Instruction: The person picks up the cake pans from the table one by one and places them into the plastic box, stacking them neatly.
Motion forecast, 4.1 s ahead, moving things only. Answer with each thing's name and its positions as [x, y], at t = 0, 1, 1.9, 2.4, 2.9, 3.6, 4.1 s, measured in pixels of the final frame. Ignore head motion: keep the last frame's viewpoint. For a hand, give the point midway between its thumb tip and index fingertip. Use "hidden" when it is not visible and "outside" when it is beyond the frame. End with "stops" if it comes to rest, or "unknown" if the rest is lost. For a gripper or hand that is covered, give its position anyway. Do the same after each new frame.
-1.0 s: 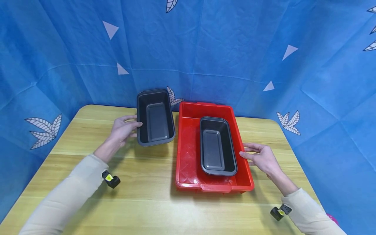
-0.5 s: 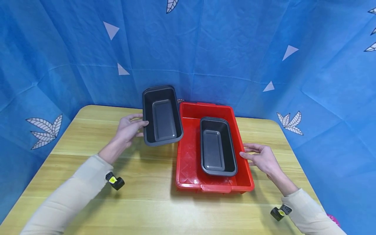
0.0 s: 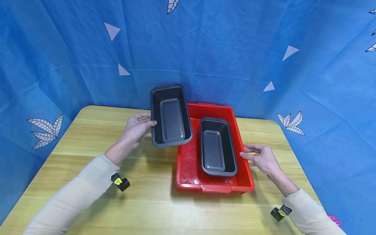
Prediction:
dark gray rectangular cake pan: [171, 116] [190, 119] [207, 129] [213, 135] [216, 139] [220, 144] hidden
left hand: [157, 119] [174, 122] [191, 128] [197, 133] [201, 136] [206, 138] unknown

